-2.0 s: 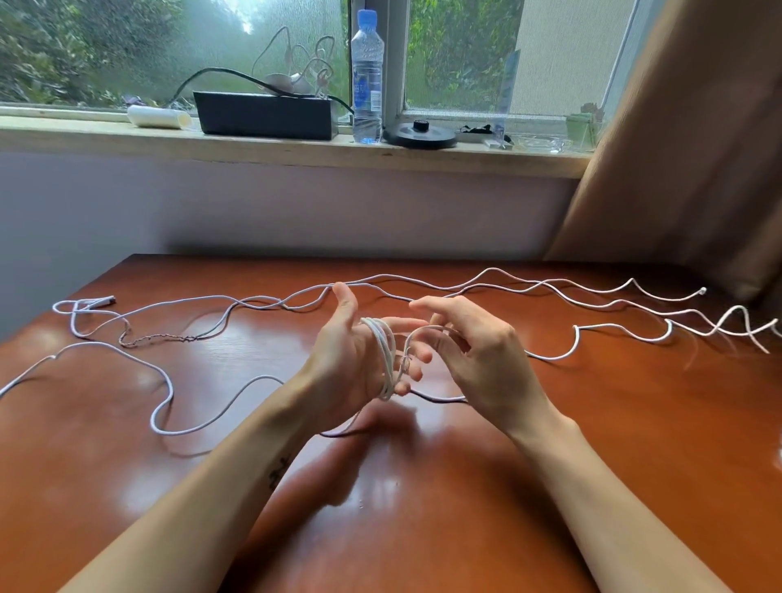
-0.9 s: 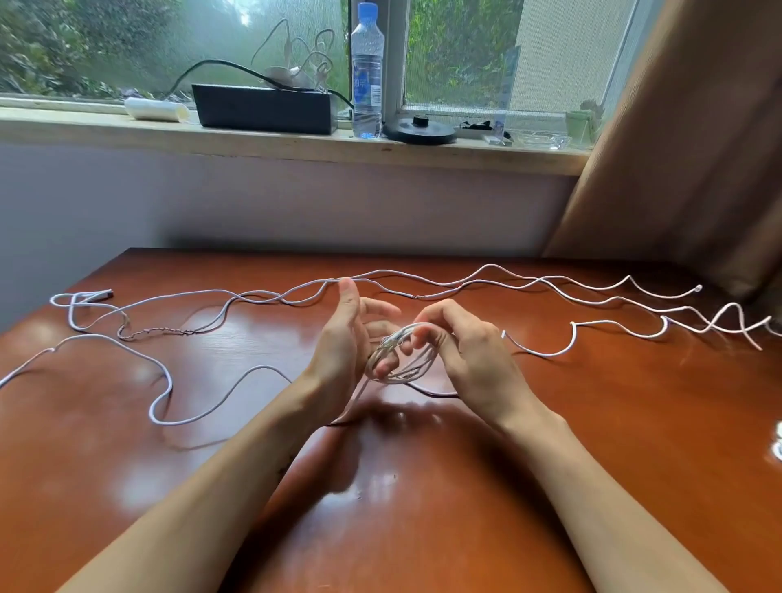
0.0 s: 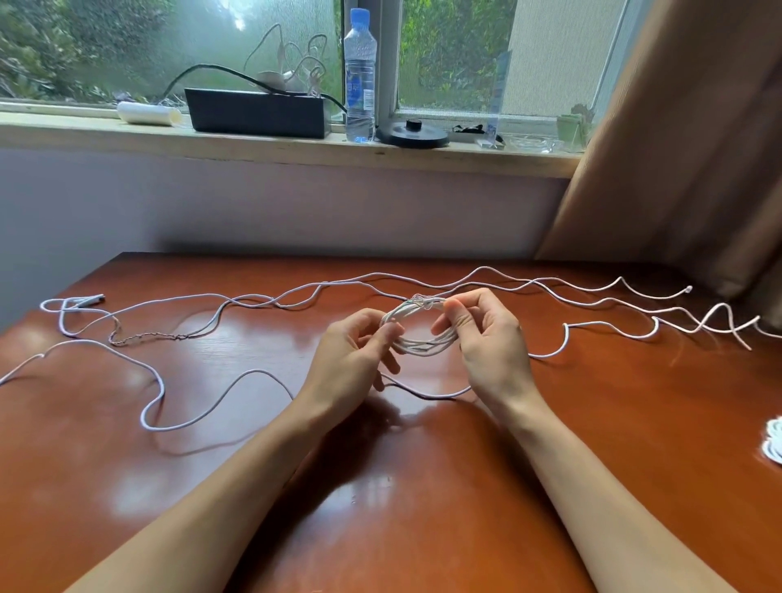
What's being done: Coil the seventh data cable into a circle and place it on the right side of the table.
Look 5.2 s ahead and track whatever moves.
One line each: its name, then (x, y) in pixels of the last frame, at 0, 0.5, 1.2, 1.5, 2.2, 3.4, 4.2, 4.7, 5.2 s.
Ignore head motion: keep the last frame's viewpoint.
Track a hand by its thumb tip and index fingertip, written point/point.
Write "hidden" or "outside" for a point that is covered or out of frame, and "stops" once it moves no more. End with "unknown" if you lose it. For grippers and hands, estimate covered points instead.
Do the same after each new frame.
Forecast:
white data cable: (422, 326) (421, 329) (416, 335) (417, 348) (415, 353) (391, 314) (388, 330) (414, 343) (431, 353)
left hand: (394, 327)/(399, 335) (407, 326)/(403, 341) (395, 332)/(394, 348) (399, 341)/(397, 355) (395, 345)/(392, 358) (363, 309)/(376, 329) (364, 315)/(371, 336) (387, 327)/(394, 346) (406, 340)/(409, 359)
right hand: (450, 299)/(446, 310) (448, 302)/(446, 312) (445, 301)/(443, 305) (449, 297)/(444, 301) (454, 292)/(447, 296) (416, 344)/(417, 343) (404, 337)/(403, 337) (440, 302)/(436, 313) (457, 303)/(447, 319)

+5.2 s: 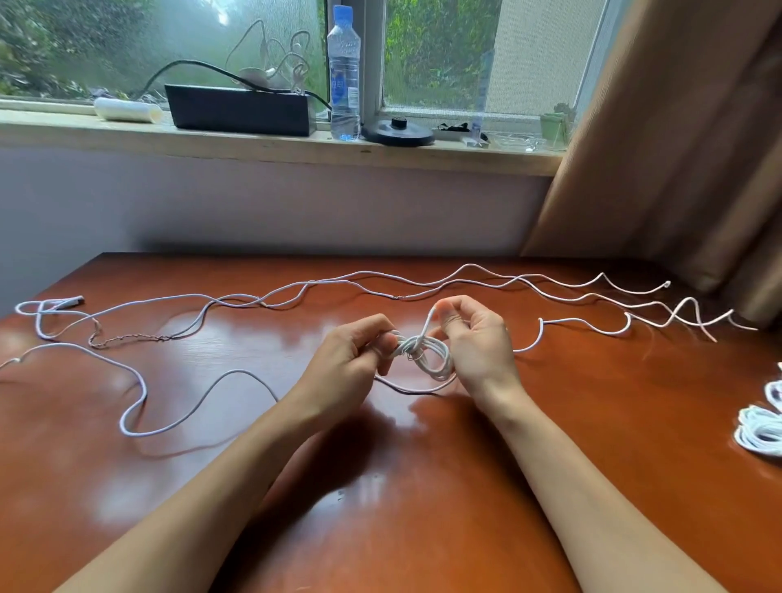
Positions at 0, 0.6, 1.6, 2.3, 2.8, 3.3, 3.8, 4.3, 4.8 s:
white data cable: (415, 350) (410, 330) (373, 317) (382, 333) (401, 339) (400, 344) (406, 340) (394, 340) (393, 344)
left hand: (391, 337)/(394, 356) (390, 328)/(398, 345) (349, 311)/(359, 330) (361, 322)/(362, 343) (388, 328)/(385, 340) (384, 340)/(381, 350) (396, 336)/(395, 331) (394, 343)/(388, 337) (396, 346)/(391, 338)
right hand: (441, 300)/(432, 316) (425, 325)/(413, 325) (388, 340)/(384, 348) (396, 332)/(399, 332) (419, 322)/(414, 326) (409, 331)/(407, 331) (413, 324)/(410, 329) (404, 329)/(405, 316) (412, 332)/(408, 332)

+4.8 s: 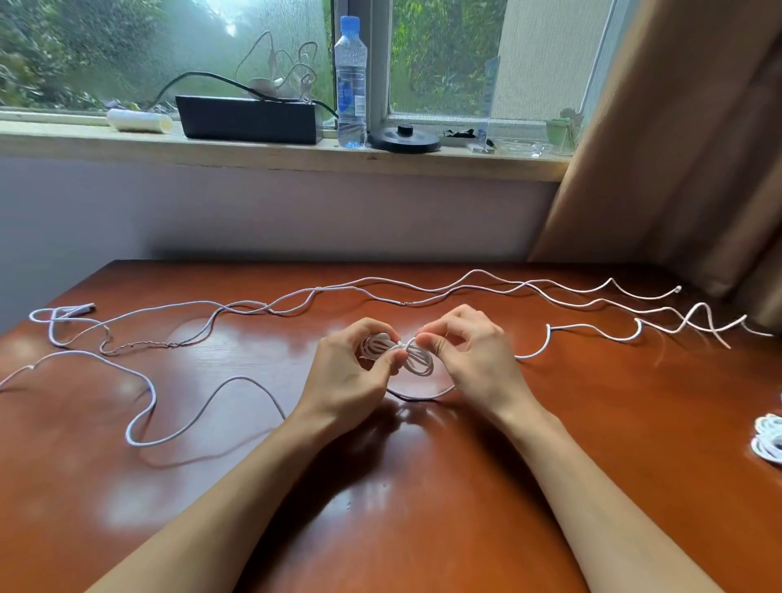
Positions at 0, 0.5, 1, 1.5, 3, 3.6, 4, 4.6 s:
white data cable: (401, 351) (399, 349) (394, 346) (400, 347) (399, 341) (408, 341) (440, 360) (620, 446)
left hand: (404, 354)/(399, 345) (396, 350)/(392, 343) (384, 343)/(398, 328) (396, 354)/(398, 348) (402, 346)/(400, 333) (407, 358)/(399, 344) (435, 379)/(425, 364) (614, 462)/(594, 439)
right hand: (420, 339)/(416, 339) (420, 335)/(407, 335) (408, 360)/(403, 329) (422, 349)/(425, 335) (418, 341)/(419, 331) (434, 343)/(421, 321) (471, 358)/(461, 338) (665, 459)/(654, 431)

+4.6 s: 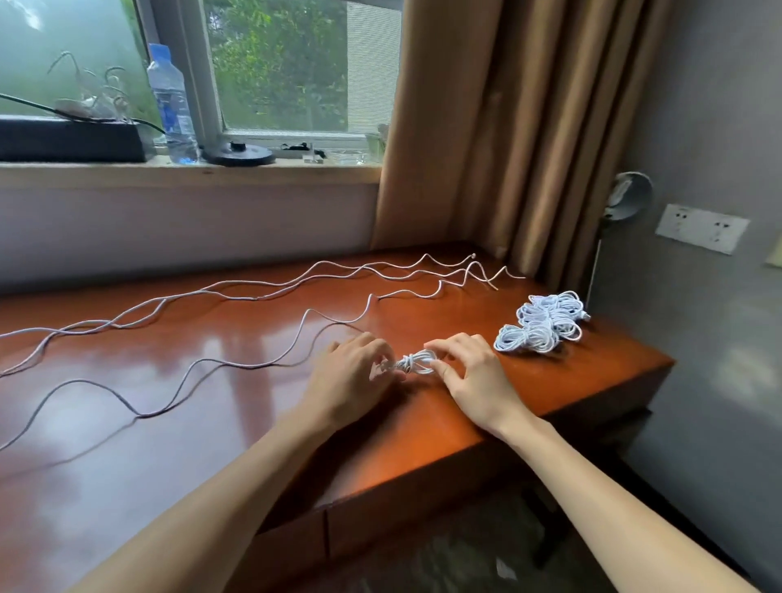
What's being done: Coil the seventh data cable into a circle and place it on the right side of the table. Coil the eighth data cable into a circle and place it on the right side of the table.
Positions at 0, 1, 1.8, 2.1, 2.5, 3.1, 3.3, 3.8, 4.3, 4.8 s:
white data cable: (409, 363) (515, 360) (523, 350) (527, 347) (527, 347) (527, 347) (527, 347) hidden hidden hidden
white data cable: (238, 366) (238, 366) (238, 366) (238, 366) (238, 366) (238, 366) (238, 366) (238, 366) (238, 366) (95, 383)
left hand: (402, 373)/(391, 362) (506, 365)/(497, 357) (513, 357)/(502, 336) (489, 356)/(488, 333) (420, 355)/(419, 326) (237, 382)/(241, 342) (157, 401)/(163, 362) outside outside outside
right hand: (435, 363)/(427, 347) (538, 361)/(535, 346) (543, 367)/(543, 340) (539, 363)/(537, 336) (476, 346)/(469, 328) (290, 353)/(283, 334) (217, 366)/(209, 347) (13, 414)/(3, 391) outside outside

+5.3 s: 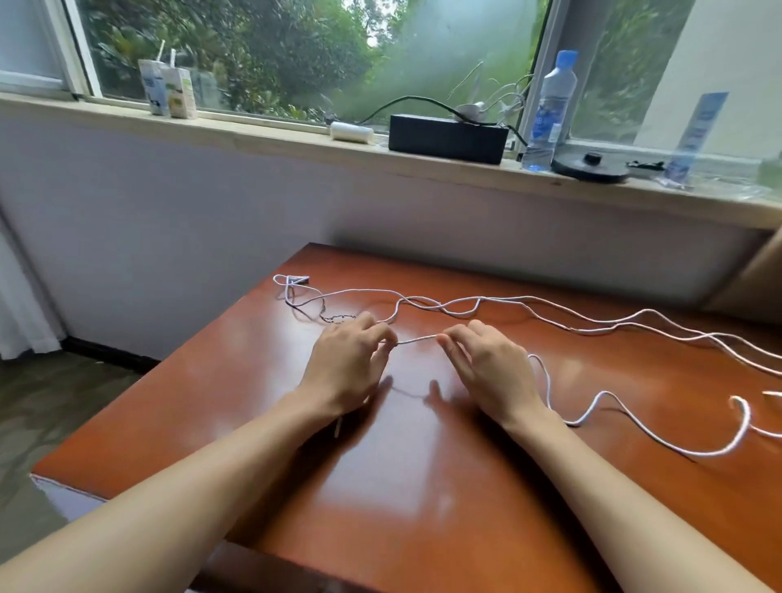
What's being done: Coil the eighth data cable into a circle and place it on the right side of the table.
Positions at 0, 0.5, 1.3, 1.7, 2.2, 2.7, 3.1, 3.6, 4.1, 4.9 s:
white data cable: (593, 406) (690, 421) (718, 439) (733, 439) (736, 439) (740, 439) (738, 439) (734, 442) (727, 447) (730, 481)
left hand: (387, 345)/(390, 347) (486, 322)/(480, 332) (503, 310)/(525, 318) (493, 301)/(513, 315) (492, 299)/(524, 312) (477, 306)/(494, 297) (462, 304)/(479, 300) (493, 311)/(508, 297) (519, 370)/(527, 349) (521, 327)/(534, 382)
right hand: (443, 337)/(447, 345) (548, 340)/(551, 340) (585, 345)/(587, 343) (592, 348)/(584, 333) (576, 359)/(575, 357) (533, 384)/(526, 379) (520, 400)/(514, 391) (553, 384)/(559, 387) (571, 357)/(565, 352) (576, 351)/(569, 349)

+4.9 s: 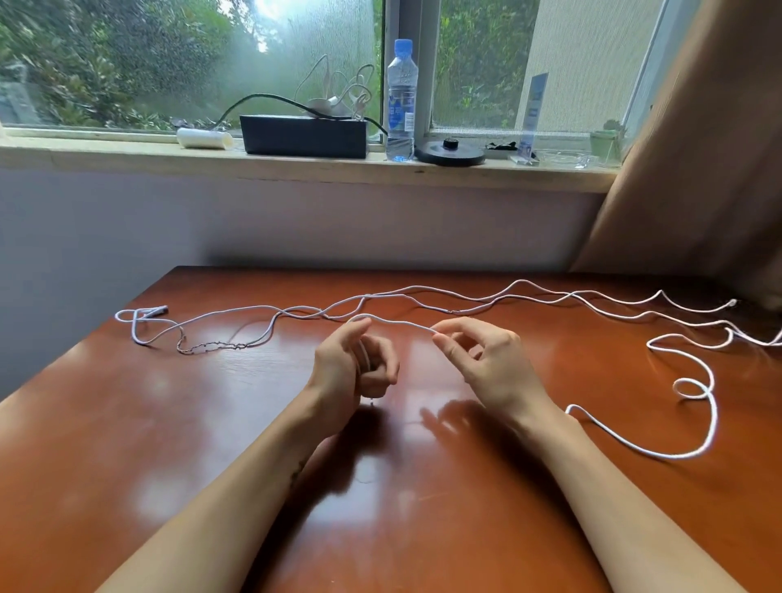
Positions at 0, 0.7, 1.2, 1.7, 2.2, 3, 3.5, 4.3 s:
white data cable: (599, 424) (586, 424) (576, 423) (588, 437) (563, 405) (553, 389) (535, 367) (377, 372)
left hand: (374, 324)/(393, 379) (320, 312)/(332, 315) (332, 312)/(328, 294) (358, 320)/(375, 324) (386, 341)/(389, 351) (385, 325)/(391, 366) (332, 308)/(357, 328) (333, 302)/(356, 295)
right hand: (437, 336)/(432, 336) (422, 369)/(428, 364) (407, 388)/(414, 387) (411, 378)/(407, 366) (440, 333)/(436, 324) (438, 334)/(435, 325) (420, 361)/(425, 354) (406, 388)/(391, 376)

